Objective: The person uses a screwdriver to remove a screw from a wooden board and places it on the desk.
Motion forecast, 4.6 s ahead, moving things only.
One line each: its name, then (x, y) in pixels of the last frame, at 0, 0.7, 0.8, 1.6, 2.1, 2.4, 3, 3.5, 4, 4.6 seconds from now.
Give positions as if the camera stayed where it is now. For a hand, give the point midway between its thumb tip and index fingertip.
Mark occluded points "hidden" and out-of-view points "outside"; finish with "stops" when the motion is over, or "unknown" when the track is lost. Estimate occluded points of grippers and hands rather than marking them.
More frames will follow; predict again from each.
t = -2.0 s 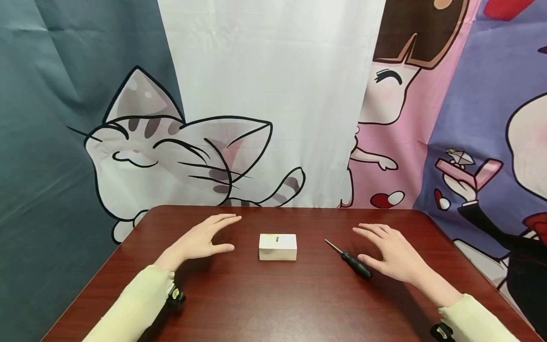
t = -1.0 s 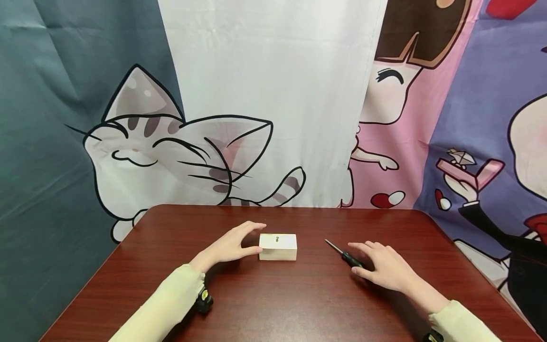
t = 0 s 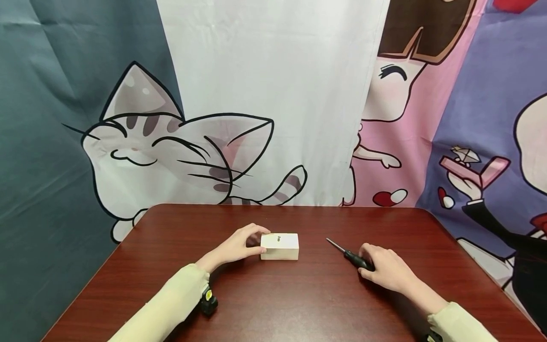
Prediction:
small light wooden block: (279, 246) (285, 250) (284, 251) (292, 258) (298, 266) (299, 268) (299, 272) stops
black-handled screwdriver: (352, 256) (347, 241) (346, 240) (345, 226) (331, 225) (325, 229) (318, 236) (314, 237) (312, 236) (309, 237)
small metal screw: (279, 238) (283, 243) (284, 244) (291, 251) (297, 258) (298, 260) (298, 264) stops
left hand: (268, 244) (272, 249) (272, 249) (278, 256) (284, 264) (285, 267) stops
right hand: (361, 265) (360, 244) (358, 241) (352, 219) (339, 217) (334, 216) (324, 222) (314, 220) (313, 220) (309, 221)

